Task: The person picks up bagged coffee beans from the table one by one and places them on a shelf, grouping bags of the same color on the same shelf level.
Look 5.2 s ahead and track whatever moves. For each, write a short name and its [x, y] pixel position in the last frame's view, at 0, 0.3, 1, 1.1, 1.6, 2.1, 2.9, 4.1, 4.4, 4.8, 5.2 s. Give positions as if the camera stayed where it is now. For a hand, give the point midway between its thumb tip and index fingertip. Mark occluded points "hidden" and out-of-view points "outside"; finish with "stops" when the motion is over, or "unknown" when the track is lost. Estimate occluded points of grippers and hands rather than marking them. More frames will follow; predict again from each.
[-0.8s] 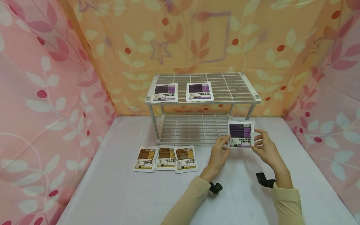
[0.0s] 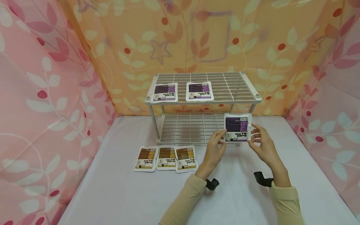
purple and white coffee bag: [237, 128] [238, 126] [238, 119] [239, 118] [239, 112] [239, 108] [239, 98] [238, 91] stops
left hand: [226, 137] [226, 134] [227, 129] [226, 128] [228, 124] [230, 122] [233, 112] [232, 102] stops
right hand: [251, 133] [251, 132] [253, 126] [254, 124] [253, 121] [254, 119] [254, 110] [251, 99] stops

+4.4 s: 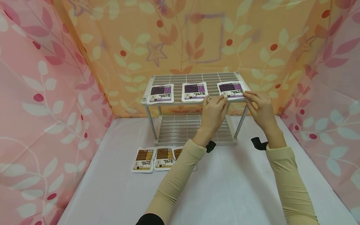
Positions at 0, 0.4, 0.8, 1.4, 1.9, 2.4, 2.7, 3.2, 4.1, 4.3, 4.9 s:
left hand: [228, 102] [228, 101] [228, 102] [225, 107] [219, 114] [210, 125] [203, 131] [195, 139] [180, 153] [177, 155] [178, 158]
right hand: [245, 97] [244, 96] [244, 96] [242, 100] [236, 107] [222, 119] [214, 124] [204, 135] [193, 152] [192, 154] [190, 158]

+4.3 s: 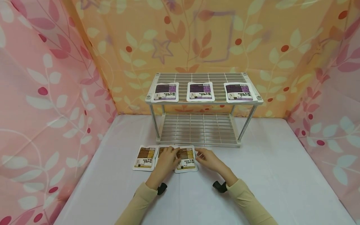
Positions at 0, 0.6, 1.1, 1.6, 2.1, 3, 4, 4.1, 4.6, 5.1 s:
brown and yellow coffee bag: [186, 159] [187, 159] [187, 158] [191, 153] [199, 148] [214, 138] [221, 133] stops
left hand: [179, 155] [180, 158] [182, 158] [186, 157] [193, 152] [209, 146] [218, 140] stops
right hand: [195, 154] [193, 158] [194, 158] [199, 154] [206, 150] [221, 143] [226, 138] [227, 137] [227, 137] [222, 138]

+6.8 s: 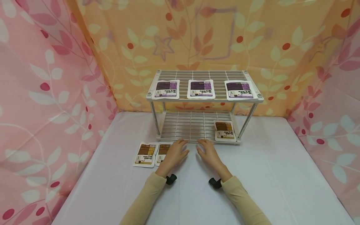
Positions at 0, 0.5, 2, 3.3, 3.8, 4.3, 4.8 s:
brown and yellow coffee bag: [164, 153] [164, 153] [170, 153] [178, 152] [184, 148] [189, 143] [193, 140]
left hand: [188, 147] [177, 152] [172, 157] [176, 158] [181, 154] [185, 150] [189, 146]
right hand: [197, 145] [188, 151] [178, 156] [185, 156] [191, 154] [195, 151] [200, 148]

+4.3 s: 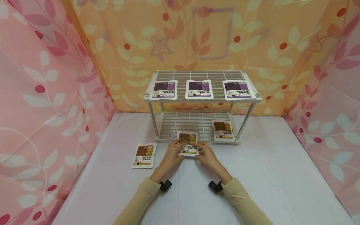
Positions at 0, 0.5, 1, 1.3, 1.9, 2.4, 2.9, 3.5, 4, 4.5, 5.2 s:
brown and yellow coffee bag: [188, 144] [192, 141] [195, 137] [196, 134] [197, 131] stops
left hand: [184, 150] [188, 147] [191, 143] [192, 140] [194, 137] [194, 136] [190, 137] [182, 142] [170, 145] [158, 147] [143, 150]
right hand: [194, 151] [198, 148] [201, 144] [202, 141] [203, 138] [201, 138] [195, 140] [184, 144] [175, 149] [167, 152] [157, 156]

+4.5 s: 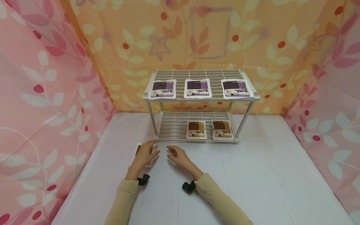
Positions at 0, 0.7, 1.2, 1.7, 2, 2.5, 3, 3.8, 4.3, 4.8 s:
brown and yellow coffee bag: [142, 154] [142, 154] [145, 154] [147, 154] [147, 154] [150, 153] [157, 150] [166, 145] [169, 139] [170, 134]
left hand: [157, 147] [143, 150] [139, 152] [140, 152] [141, 153] [144, 153] [150, 151] [160, 149] [163, 144] [165, 139]
right hand: [166, 152] [156, 155] [153, 159] [152, 160] [153, 161] [156, 160] [162, 158] [172, 152] [174, 146] [175, 141]

